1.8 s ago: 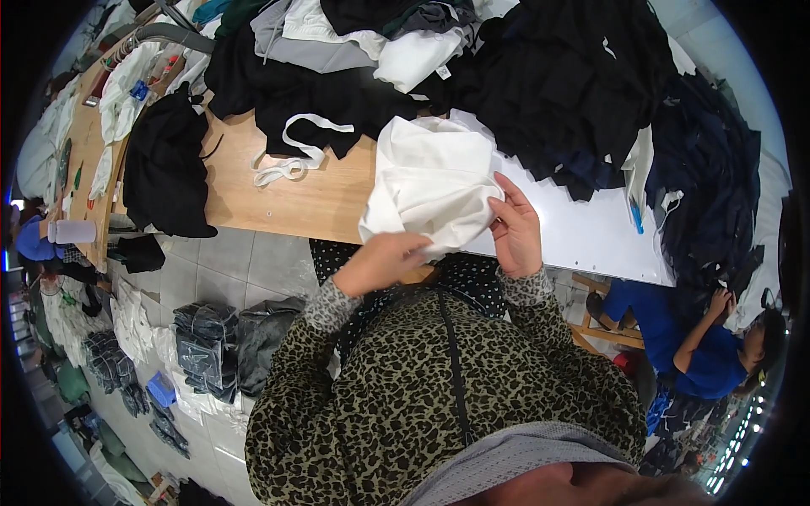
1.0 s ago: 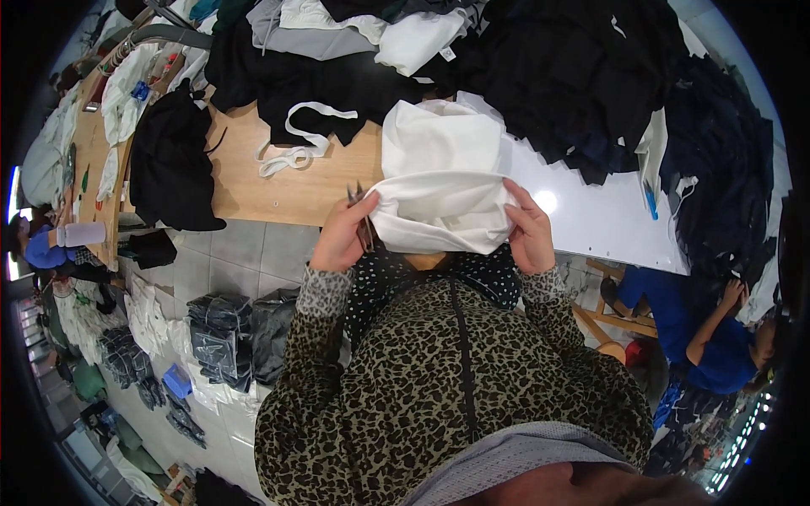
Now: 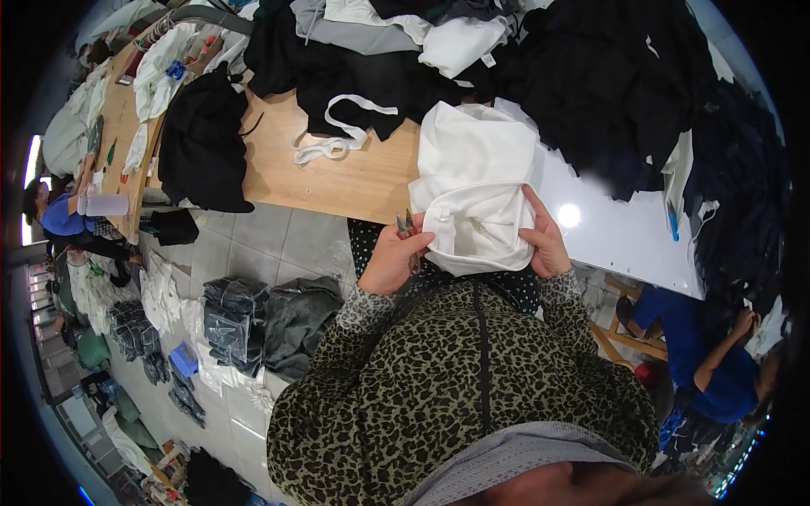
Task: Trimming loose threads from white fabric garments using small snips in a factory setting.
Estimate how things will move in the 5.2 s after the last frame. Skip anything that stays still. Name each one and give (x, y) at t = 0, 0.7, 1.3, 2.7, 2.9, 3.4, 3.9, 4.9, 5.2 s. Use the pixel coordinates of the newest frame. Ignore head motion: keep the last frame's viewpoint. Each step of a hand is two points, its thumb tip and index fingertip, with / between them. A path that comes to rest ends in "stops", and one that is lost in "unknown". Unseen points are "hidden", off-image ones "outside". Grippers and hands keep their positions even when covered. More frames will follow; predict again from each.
white drawstring pants: (477, 190) (456, 187) (458, 175) (466, 193) (474, 205) (477, 209) (475, 210) (487, 208) (487, 210)
small metal thread snips: (410, 240) (319, 240) hidden hidden hidden (444, 153) (427, 175) hidden hidden
left hand: (429, 235)/(434, 217) (326, 223)/(323, 218) (307, 179)/(309, 171) (344, 148)/(343, 142) (463, 158)/(481, 143) (462, 174)/(470, 142) (442, 201)/(448, 188) (409, 218)/(411, 209) (403, 213)/(407, 208)
right hand: (520, 234)/(522, 188) (556, 123)/(554, 110) (512, 271)/(514, 256) (573, 165)/(563, 163) (532, 192)/(518, 178) (548, 244)/(536, 209) (551, 246)/(546, 216) (570, 235)/(583, 237) (576, 234)/(589, 234)

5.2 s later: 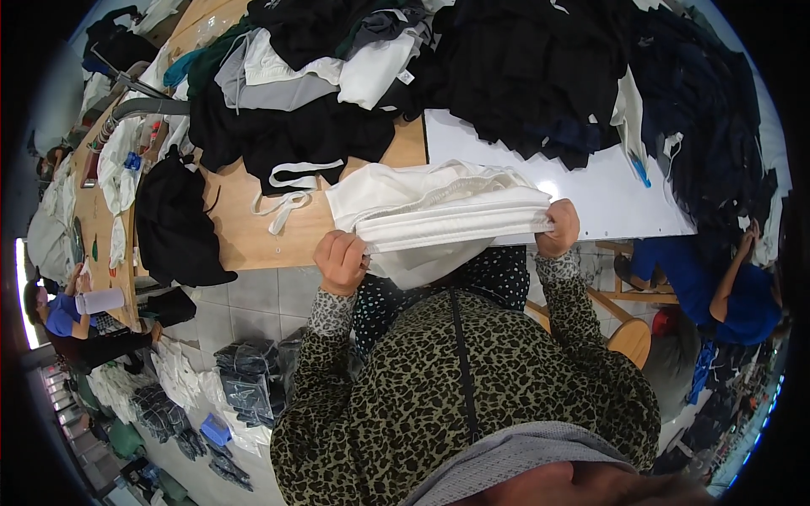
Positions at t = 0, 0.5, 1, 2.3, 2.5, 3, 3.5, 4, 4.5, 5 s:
white drawstring pants: (437, 220) (448, 217) (434, 217) (441, 224) (442, 225) (456, 222) (462, 230) (460, 226) (457, 225) (451, 224)
small metal thread snips: hidden hidden hidden hidden hidden hidden hidden (328, 208) (321, 239) (389, 221)
left hand: (360, 245)/(360, 241) (332, 239)/(332, 236) (440, 210)/(439, 184) (353, 243)/(346, 234) (358, 245)/(350, 234) (423, 275)/(418, 267) (465, 218)/(465, 205) (336, 194)/(341, 197) (322, 209)/(328, 214) (398, 202)/(415, 197)
right hand: (534, 214)/(547, 210) (553, 201)/(571, 192) (471, 196)/(466, 180) (548, 196)/(562, 207) (546, 198)/(560, 207) (521, 253)/(525, 234) (526, 238)/(522, 233) (607, 191)/(581, 190) (616, 193)/(596, 200) (514, 219)/(502, 227)

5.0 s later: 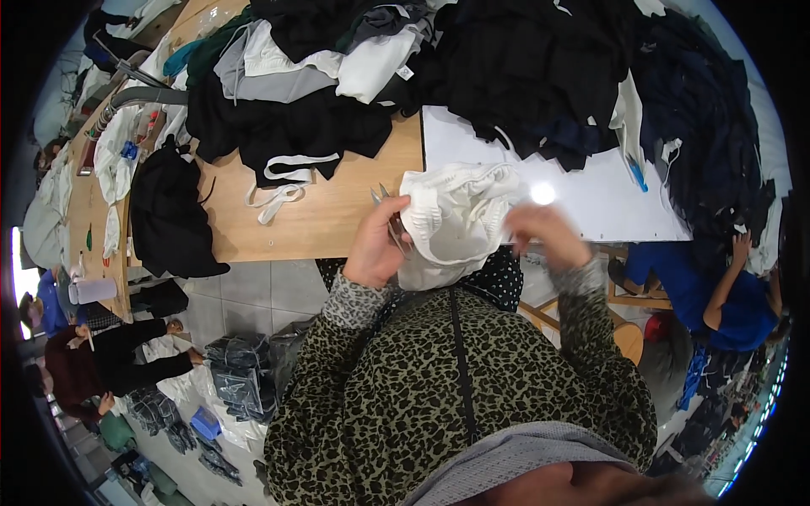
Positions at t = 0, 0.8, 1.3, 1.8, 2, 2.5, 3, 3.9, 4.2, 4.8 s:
white drawstring pants: (453, 221) (460, 206) (462, 208) (454, 202) (458, 195) (456, 207) (457, 209) (457, 223) (454, 227) (448, 244)
small metal thread snips: (390, 215) (375, 223) (380, 228) (407, 229) (425, 241) (403, 236) (403, 239) hidden hidden (430, 216)
left hand: (400, 197)/(417, 192) (368, 192)/(378, 187) (378, 195)/(381, 196) (418, 199)/(419, 195) (437, 207)/(442, 203) (398, 197)/(404, 192) (404, 203)/(409, 199) (477, 232)/(480, 195) (465, 227)/(464, 214) (460, 242)/(457, 232)
right hand: (516, 220)/(504, 227) (561, 200)/(530, 182) (558, 199)/(532, 183) (522, 208)/(480, 203) (486, 207)/(458, 204) (522, 198)/(504, 188) (530, 203)/(513, 187) (521, 202)/(506, 190) (511, 221)/(511, 215) (466, 239)/(465, 219)

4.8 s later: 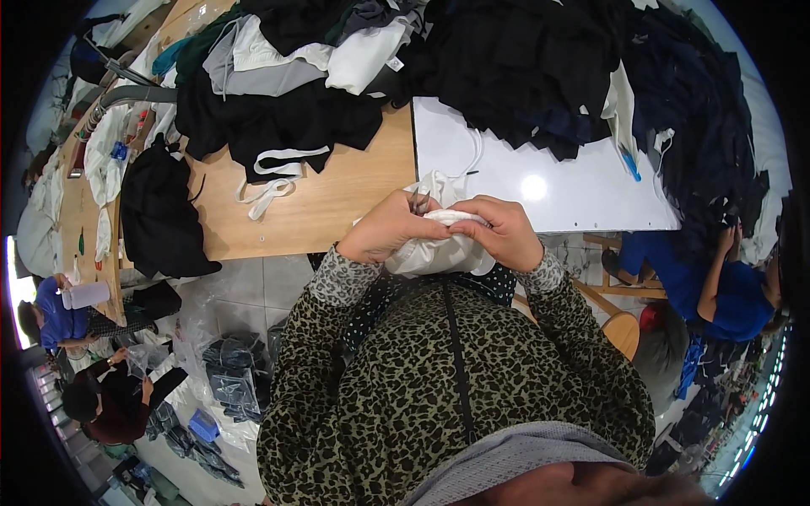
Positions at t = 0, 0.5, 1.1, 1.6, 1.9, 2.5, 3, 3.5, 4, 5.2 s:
white drawstring pants: (438, 234) (440, 237) (442, 238) (445, 235) (445, 224) (438, 212) (441, 221) (444, 237) stops
small metal thread snips: (419, 206) hidden hidden hidden hidden (440, 224) (436, 221) (439, 221) (443, 220) (450, 221)
left hand: (449, 232)/(446, 222) (452, 216)/(452, 208) (455, 207)/(452, 206) (452, 199)/(450, 201) (431, 215)/(416, 171) (456, 232)/(442, 201) (446, 227)/(431, 196) (464, 221)/(465, 215) (446, 241)/(451, 212) (456, 238)/(456, 210)
right hand: (456, 229)/(454, 208) (458, 231)/(456, 220) (464, 226)/(462, 218) (468, 222)/(464, 208) (473, 214)/(472, 199) (473, 219)/(472, 202) (470, 215)/(473, 203) (469, 233)/(464, 225) (473, 233)/(467, 224) (478, 235)/(473, 223)

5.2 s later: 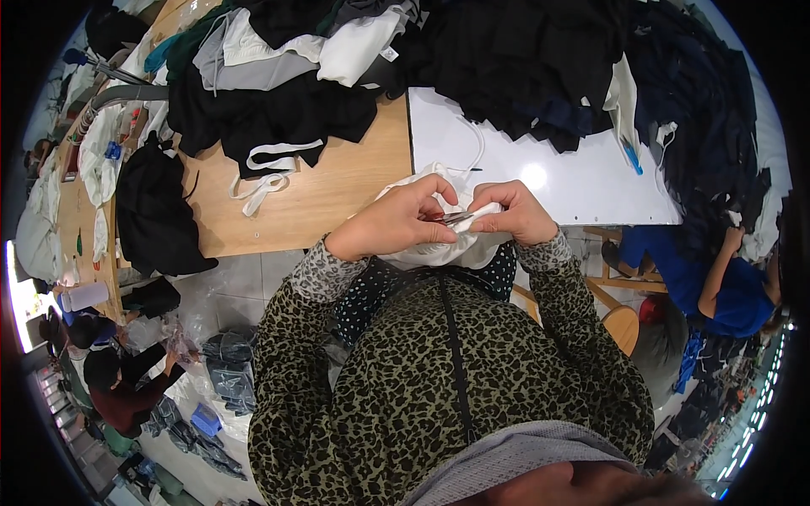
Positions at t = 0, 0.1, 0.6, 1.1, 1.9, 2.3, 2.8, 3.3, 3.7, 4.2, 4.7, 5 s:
white drawstring pants: (445, 235) (446, 235) (445, 230) (443, 229) (447, 241) (448, 240) (448, 239) (449, 240) (448, 234) (443, 210) (442, 207) (446, 220)
small metal thread snips: (445, 218) (446, 218) (430, 192) (440, 203) (456, 218) (454, 212) (458, 213) (460, 217) (450, 196) (451, 237) (454, 243) (442, 216)
left hand: (451, 236)/(451, 206) (450, 238)/(451, 206) (449, 209)/(445, 186) (455, 187)/(454, 186) (455, 240)/(461, 212) (457, 233)/(463, 205) (459, 233)/(466, 204) (460, 237)/(465, 211) (458, 221)/(467, 184) (441, 228)/(459, 213) (441, 231)/(462, 218) (459, 222)/(458, 206)

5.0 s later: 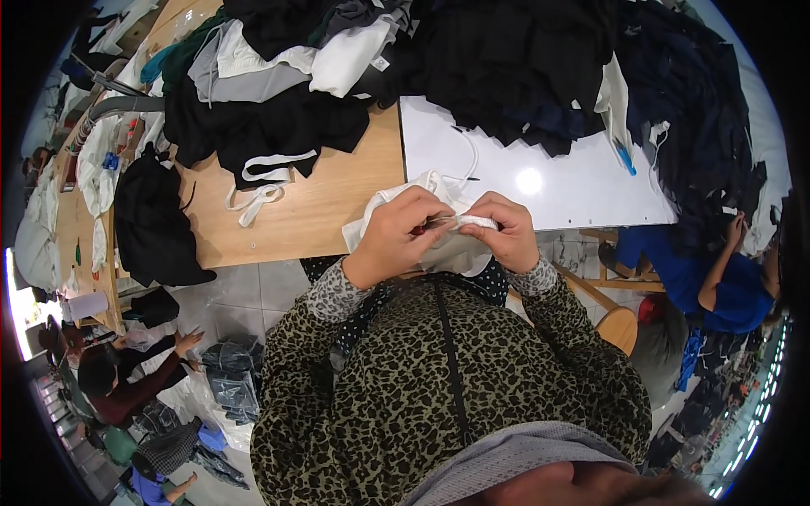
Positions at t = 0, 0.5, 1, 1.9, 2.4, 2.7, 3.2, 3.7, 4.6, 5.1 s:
small metal thread snips: (433, 224) hidden hidden (427, 189) (442, 193) (421, 210) (430, 216) (422, 206) (424, 259) (433, 241)
left hand: (450, 229)/(448, 214) (452, 208)/(450, 205) (455, 202)/(450, 201) (444, 191)/(442, 199) (458, 196)/(451, 190) (428, 224)/(424, 196) (434, 231)/(423, 207) (436, 217)/(428, 192) (421, 238)/(434, 223) (439, 235)/(444, 216)
right hand: (464, 229)/(464, 218) (462, 226)/(466, 217) (459, 225)/(461, 213) (473, 216)/(462, 212) (473, 221)/(454, 206) (469, 221)/(454, 200) unknown

